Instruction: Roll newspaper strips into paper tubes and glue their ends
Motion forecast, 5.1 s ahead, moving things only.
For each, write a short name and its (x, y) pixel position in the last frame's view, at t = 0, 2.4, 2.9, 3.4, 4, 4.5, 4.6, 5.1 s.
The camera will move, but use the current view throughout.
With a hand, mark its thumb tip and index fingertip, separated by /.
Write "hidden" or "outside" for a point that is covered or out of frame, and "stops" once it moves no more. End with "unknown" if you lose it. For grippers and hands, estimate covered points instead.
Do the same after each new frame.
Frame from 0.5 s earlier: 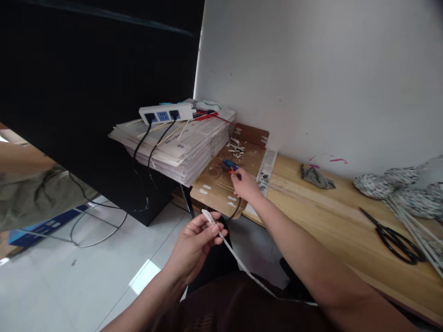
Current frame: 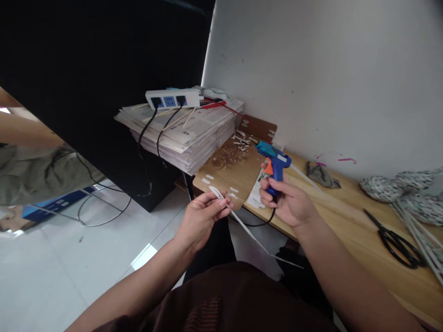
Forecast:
rolled newspaper tube: (244, 226) (244, 215) (244, 215) (244, 216) (242, 214) stops
blue hot glue gun: (275, 160) (280, 200) (282, 200) (283, 201) (278, 197) (276, 197) stops
left hand: (228, 200)/(224, 195) (240, 198)/(238, 187) (240, 199)/(238, 187) (241, 199)/(238, 188) (236, 198)/(231, 187) stops
right hand: (269, 179)/(262, 173) (272, 218)/(266, 221) (275, 213)/(269, 223) (274, 215)/(273, 227) (282, 232)/(262, 209) (278, 215)/(261, 212) (278, 213)/(264, 213) (274, 220)/(268, 229)

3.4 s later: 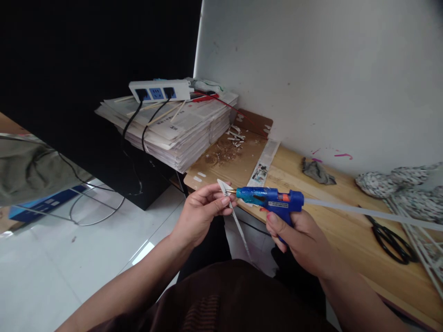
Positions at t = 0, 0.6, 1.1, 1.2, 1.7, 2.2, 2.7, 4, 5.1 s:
blue hot glue gun: (276, 202) (265, 198) (266, 199) (268, 199) (268, 202) (271, 202) (272, 204) (275, 204) (269, 205)
right hand: (267, 216)/(266, 228) (274, 236)/(254, 209) (271, 216)/(254, 213) (271, 214)/(256, 213) (266, 221)/(260, 231) (266, 221)/(261, 230) (264, 223)/(268, 242) (269, 225)/(268, 242) (269, 222)/(264, 234)

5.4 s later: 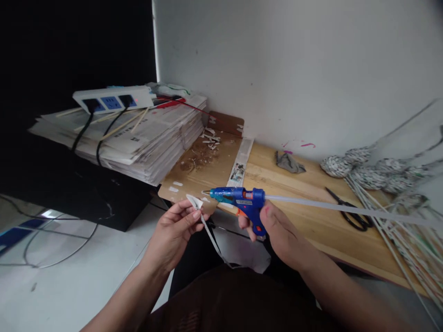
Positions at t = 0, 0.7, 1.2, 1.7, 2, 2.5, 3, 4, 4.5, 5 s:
rolled newspaper tube: (208, 230) (227, 223) (231, 230) (234, 241) (234, 243) (234, 248) (235, 250) (236, 250) (240, 255) (206, 220)
blue hot glue gun: (237, 201) (224, 193) (221, 199) (217, 197) (217, 199) (217, 201) (217, 202) (226, 204) (242, 188) (248, 195)
left hand: (202, 211)/(196, 204) (229, 229)/(227, 225) (239, 232)/(239, 230) (237, 235)/(237, 238) (236, 237)/(240, 241) (237, 241)/(240, 248) (237, 243)/(240, 249) (247, 254)/(247, 252) (243, 255)/(243, 250) (201, 203)/(200, 200)

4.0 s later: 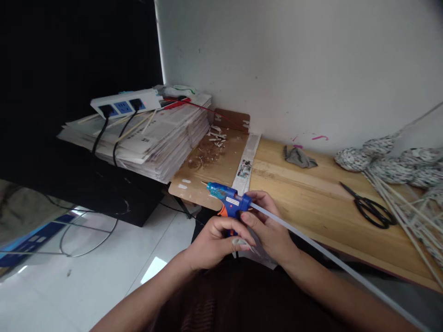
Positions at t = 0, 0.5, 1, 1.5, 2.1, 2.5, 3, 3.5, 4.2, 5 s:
rolled newspaper tube: (242, 243) (246, 248) (213, 215) (212, 219) (209, 218) (209, 219) (209, 220) (210, 219) (208, 218) (190, 227)
blue hot glue gun: (231, 199) (247, 184) (253, 191) (245, 198) (248, 201) (250, 201) (252, 200) (251, 199) (248, 203) (229, 166)
left hand: (253, 248)/(253, 245) (249, 248)/(249, 244) (207, 199)/(207, 196) (207, 200)/(206, 193) (207, 200)/(205, 190) (207, 200)/(206, 191) (207, 201)/(206, 192) (207, 201)/(207, 191) (205, 201)/(205, 191) (184, 206)/(182, 196)
right hand: (243, 213)/(245, 201) (250, 195)/(237, 192) (252, 199)/(254, 216) (248, 200)/(234, 214) (240, 214)/(235, 220) (244, 217)/(240, 222) (244, 216)/(246, 229) (243, 215)/(249, 231) (240, 218)/(233, 215) (225, 169)/(224, 174)

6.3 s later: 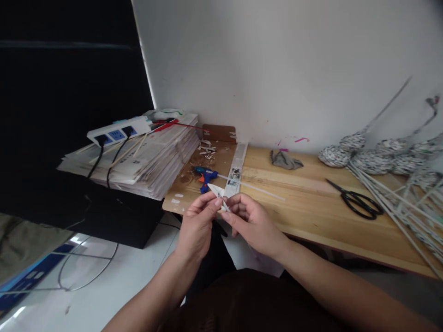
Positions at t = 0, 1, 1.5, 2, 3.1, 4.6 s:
rolled newspaper tube: (224, 205) (247, 212) (242, 211) (243, 217) (235, 223) (237, 223)
left hand: (222, 200)/(218, 194) (233, 207)/(231, 204) (230, 211)/(228, 205) (228, 222)/(227, 213) (225, 226)/(221, 225) (235, 233)/(229, 223)
right hand: (223, 215)/(224, 209) (252, 217)/(248, 214) (250, 217)/(243, 213) (249, 220)/(243, 222) (240, 225)/(235, 226) (243, 225)/(233, 223)

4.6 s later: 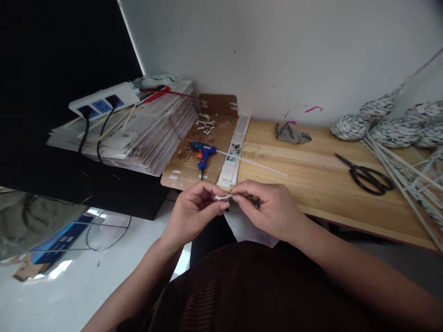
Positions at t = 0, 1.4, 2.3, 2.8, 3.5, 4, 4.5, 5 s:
left hand: (228, 206)/(223, 196) (228, 203)/(225, 190) (224, 200)/(218, 195) (223, 199)/(219, 201) (235, 200)/(232, 198) (231, 198)/(230, 196) (230, 198)/(229, 197) (225, 195)/(225, 196)
right hand: (238, 198)/(228, 197) (235, 203)/(231, 202) (237, 199)/(236, 197) (237, 204)/(233, 203) (235, 202)/(239, 201) (233, 201)/(237, 201) (231, 201)/(235, 201) (235, 208)/(230, 196)

